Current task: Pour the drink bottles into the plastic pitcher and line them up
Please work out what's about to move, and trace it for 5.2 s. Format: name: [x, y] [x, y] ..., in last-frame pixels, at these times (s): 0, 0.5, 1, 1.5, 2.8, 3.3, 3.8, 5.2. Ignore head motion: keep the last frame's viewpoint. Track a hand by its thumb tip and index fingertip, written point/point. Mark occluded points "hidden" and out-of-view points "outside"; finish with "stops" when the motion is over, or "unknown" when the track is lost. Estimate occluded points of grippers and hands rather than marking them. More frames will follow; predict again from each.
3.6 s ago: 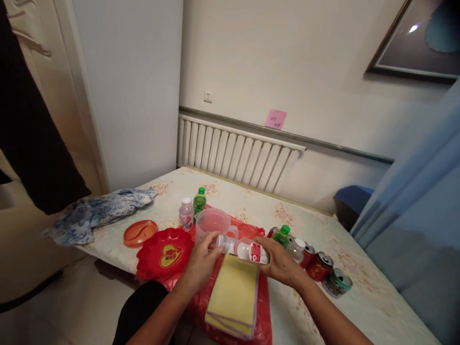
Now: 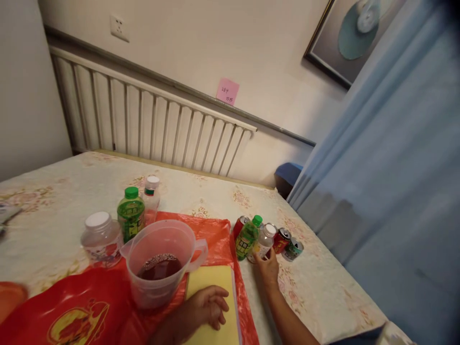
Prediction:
clear tea bottle with white and yellow label: [262, 243] [263, 250] [250, 294] [237, 301] [244, 274] [219, 230] [208, 225] [191, 226]
white tea bottle cap: [270, 229] [271, 234] [237, 280] [217, 300] [212, 298] [210, 297] stops
left hand: [223, 312]/[227, 297] [224, 314]/[228, 298] [227, 299]/[224, 268] [225, 300]/[223, 290] [218, 296]/[215, 300] [219, 299]/[215, 300] [218, 300]/[215, 301] [218, 303]/[217, 300]
right hand: [255, 251]/[263, 245] [254, 256]/[262, 253] [252, 307]/[248, 280] [252, 313]/[240, 287] [257, 285]/[246, 258] [240, 234]/[225, 214] [231, 217]/[214, 206] [209, 210]/[194, 205]

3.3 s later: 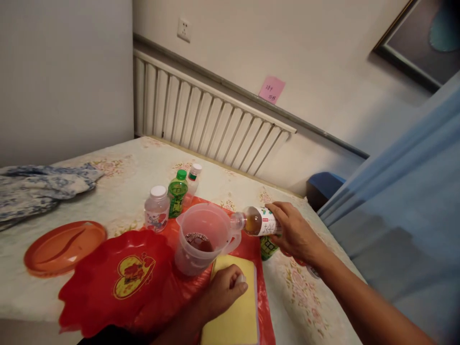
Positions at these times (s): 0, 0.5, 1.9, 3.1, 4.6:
clear tea bottle with white and yellow label: [257, 221] [249, 214] [237, 210] [292, 306] [318, 330]
white tea bottle cap: [241, 280] [239, 279] [240, 280] [248, 279] [260, 285]
left hand: [245, 285]/[240, 285] [244, 286]/[241, 286] [244, 288]/[243, 285] [266, 300]/[258, 272] [298, 319]/[294, 286]
right hand: [276, 231]/[263, 208] [270, 212]/[254, 198] [253, 200]/[239, 193] [287, 316]/[283, 285] [300, 333]/[296, 298]

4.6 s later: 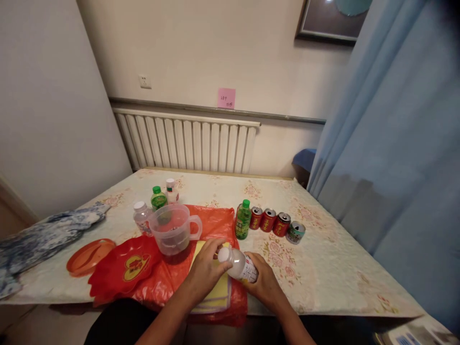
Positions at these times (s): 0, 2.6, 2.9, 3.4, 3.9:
clear tea bottle with white and yellow label: [240, 265] [183, 201] stops
white tea bottle cap: [224, 255] [182, 189] stops
right hand: [245, 278]/[242, 255] [204, 227]/[206, 216] [233, 237]/[235, 232] [238, 226]/[246, 220] [237, 228]/[243, 222]

